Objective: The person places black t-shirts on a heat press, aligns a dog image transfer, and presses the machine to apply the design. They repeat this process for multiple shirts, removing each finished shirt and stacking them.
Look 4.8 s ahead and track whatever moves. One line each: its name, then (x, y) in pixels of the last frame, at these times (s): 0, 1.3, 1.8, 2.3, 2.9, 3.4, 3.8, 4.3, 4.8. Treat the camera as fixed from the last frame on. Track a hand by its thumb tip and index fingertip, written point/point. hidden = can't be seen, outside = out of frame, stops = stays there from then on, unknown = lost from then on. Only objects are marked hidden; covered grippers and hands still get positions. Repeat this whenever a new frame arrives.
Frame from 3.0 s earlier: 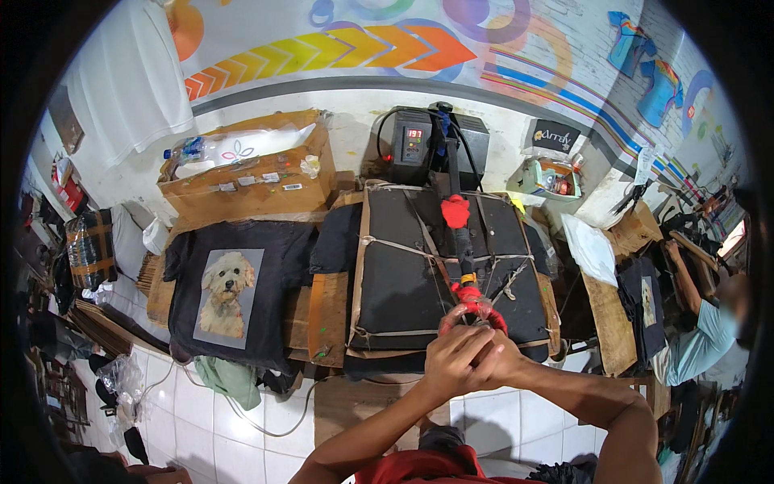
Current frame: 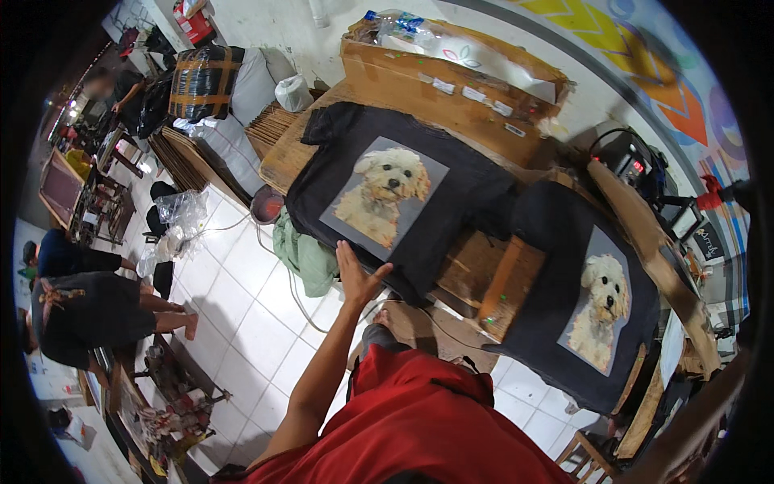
black t-shirt with dog print: (389, 200) (389, 200) (389, 200) (389, 200) (389, 189) (390, 195) (380, 182) (381, 193) (377, 199)
large translucent transfer film: (385, 197) (387, 184) (399, 137) (470, 45) (486, 65) stops
small translucent transfer film: hidden hidden hidden hidden hidden hidden hidden (344, 189) (366, 135)
left hand: (391, 267)/(344, 242) (382, 268)/(350, 233) (416, 213)/(400, 184) (423, 202)/(410, 173) (385, 131)/(386, 116) (374, 124)/(378, 115) (309, 167)/(317, 159) (294, 223)/(309, 201) (296, 225)/(310, 203)

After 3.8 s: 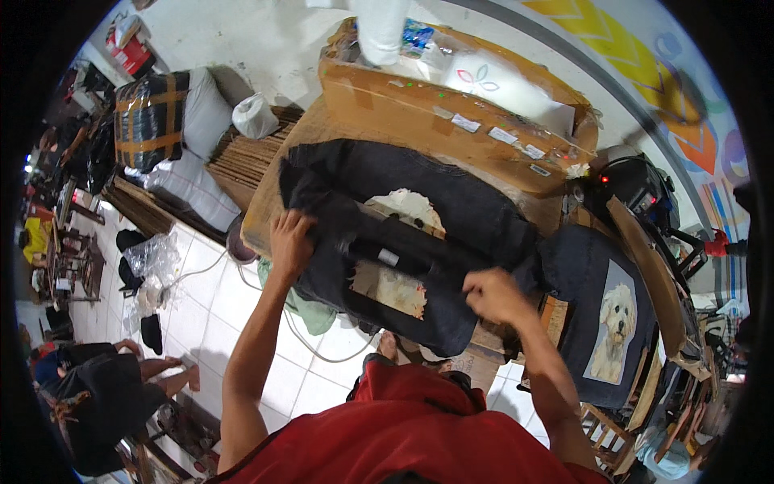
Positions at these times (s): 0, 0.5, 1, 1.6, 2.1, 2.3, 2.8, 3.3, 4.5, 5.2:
black t-shirt with dog print: (602, 317) (602, 317) (602, 317) (602, 317) (602, 317) (602, 317) (602, 317) (602, 317) (610, 359) (585, 350)
small translucent transfer film: hidden (353, 252) (372, 188) hidden hidden hidden hidden hidden hidden hidden
left hand: (306, 232)/(314, 221) (299, 293)/(311, 266) (301, 293)/(312, 267) (292, 287)/(300, 271) (301, 188)/(300, 181) (345, 138)/(340, 134) (414, 228)/(410, 194) (441, 231)/(429, 196) (521, 392)/(506, 403) (570, 284)/(568, 262)
right hand: (473, 295)/(467, 290) (364, 286)/(363, 270) (401, 183)/(402, 183) (420, 357)/(420, 337) (508, 248)/(511, 242) (519, 208)/(522, 197) (475, 279)/(472, 263) (488, 243)/(508, 225) (606, 412)/(606, 405) (640, 329)/(645, 321)

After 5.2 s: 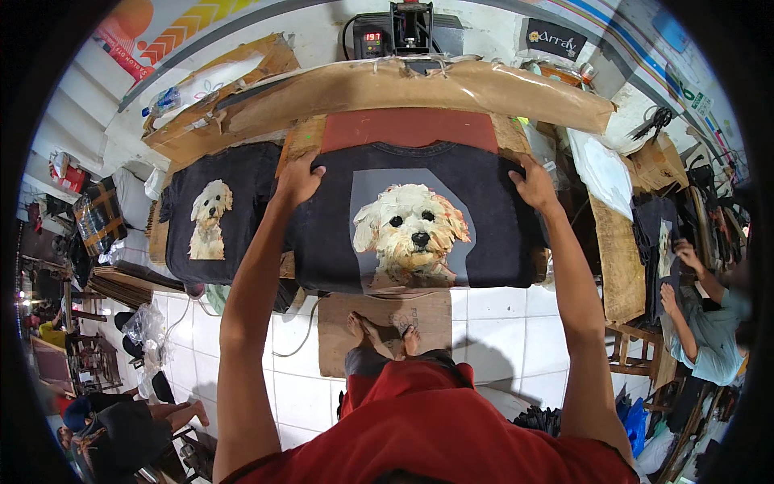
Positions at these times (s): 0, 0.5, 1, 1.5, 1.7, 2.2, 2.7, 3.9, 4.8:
black t-shirt with dog print: (411, 227) (359, 258) (123, 323) (145, 233) (201, 214) (212, 217) stops
plain black t-shirt: hidden hidden hidden hidden hidden hidden hidden outside (539, 464)
left hand: (322, 168)/(314, 152) (249, 239)/(244, 232) (104, 348)/(102, 347) (123, 193)/(123, 191) (174, 171)/(173, 169) (193, 206)/(188, 196) (220, 246)/(204, 234) (379, 341)/(377, 325) (481, 339)/(484, 333)
right hand: (513, 171)/(518, 159) (543, 189)/(552, 185) (238, 277)/(238, 263) (237, 155)/(242, 153) (279, 147)/(286, 144) (265, 185)/(263, 163) (182, 239)/(176, 218) outside outside

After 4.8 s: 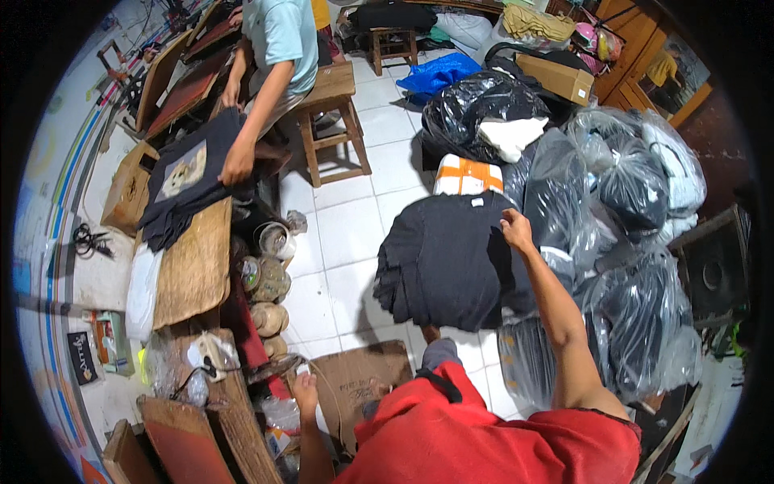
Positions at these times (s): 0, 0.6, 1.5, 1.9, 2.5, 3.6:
plain black t-shirt: (450, 260) (457, 245) (285, 452) outside outside outside
left hand: (314, 377)/(310, 372) (399, 276)/(392, 268) (289, 481)/(275, 477) outside outside outside
right hand: (503, 222)/(503, 213) (502, 201)/(504, 199) (336, 303)/(321, 302) (179, 433)/(171, 436) (154, 447)/(150, 447) (159, 413)/(152, 410)

